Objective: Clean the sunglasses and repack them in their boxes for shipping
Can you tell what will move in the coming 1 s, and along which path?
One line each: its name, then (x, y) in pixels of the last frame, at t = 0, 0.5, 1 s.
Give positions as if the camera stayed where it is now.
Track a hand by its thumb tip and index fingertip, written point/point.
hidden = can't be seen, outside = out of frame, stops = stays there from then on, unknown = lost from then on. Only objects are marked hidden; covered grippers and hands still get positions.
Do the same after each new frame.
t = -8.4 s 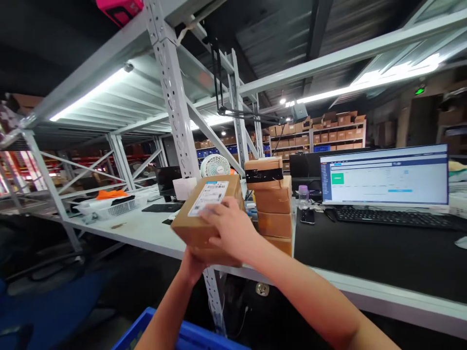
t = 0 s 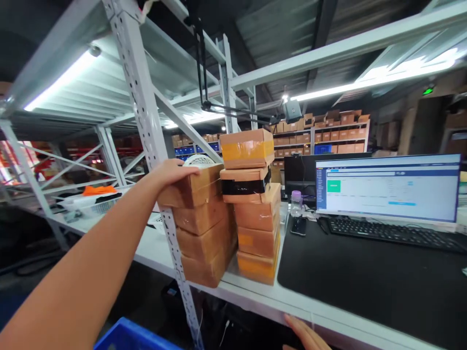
brown cardboard box with clear tape: (191, 186) (182, 183) (182, 183)
left hand: (198, 168)/(182, 165) (265, 155)/(224, 121) (267, 144)/(226, 124)

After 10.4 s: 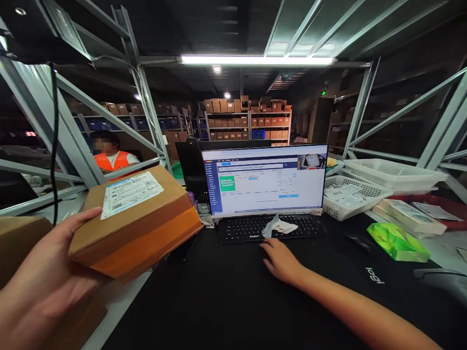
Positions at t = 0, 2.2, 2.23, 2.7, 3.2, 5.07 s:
cardboard box with yellow tape: (137, 222) (219, 313) (218, 313) (216, 318) (222, 309) (222, 336)
black utility knife: hidden (270, 250) (253, 257) (195, 286) hidden (255, 244)
left hand: (109, 205)/(124, 210) (199, 343)/(199, 336) (198, 345)/(199, 338) (198, 348)/(198, 341) (226, 339)/(209, 294) outside/(216, 348)
right hand: (268, 260)/(261, 246) (285, 259)/(276, 244) (271, 266)/(261, 252) (214, 283)/(204, 287) (319, 278)/(301, 286) (255, 252)/(250, 242)

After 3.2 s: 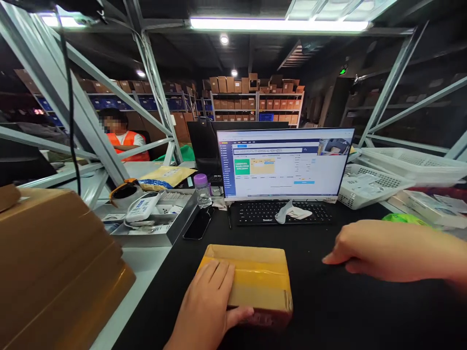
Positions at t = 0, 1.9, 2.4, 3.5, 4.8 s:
cardboard box with yellow tape: (248, 283) (251, 306) (249, 289) (250, 291) hidden
black utility knife: hidden (275, 226) (328, 264) (302, 324) hidden
left hand: (255, 309)/(234, 269) (236, 335)/(246, 316) (246, 258)/(253, 245) (233, 269)/(210, 241) unknown
right hand: (351, 261)/(331, 268) (276, 233)/(269, 224) (339, 275)/(315, 264) (346, 319)/(310, 306) (367, 215)/(370, 220)

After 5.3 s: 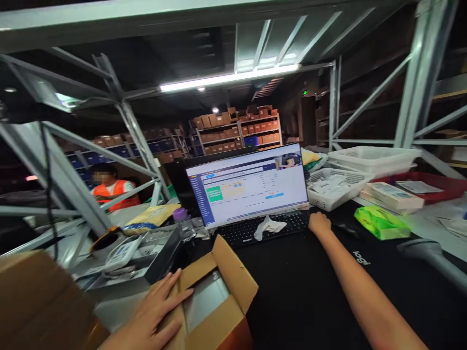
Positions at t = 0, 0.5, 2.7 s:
cardboard box with yellow tape: (210, 303) (194, 324) (235, 273)
left hand: (175, 313)/(187, 293) (185, 273)/(191, 253) (209, 297)/(210, 250)
right hand: (301, 214)/(304, 209) (221, 316)/(208, 306) (268, 327)/(248, 240)

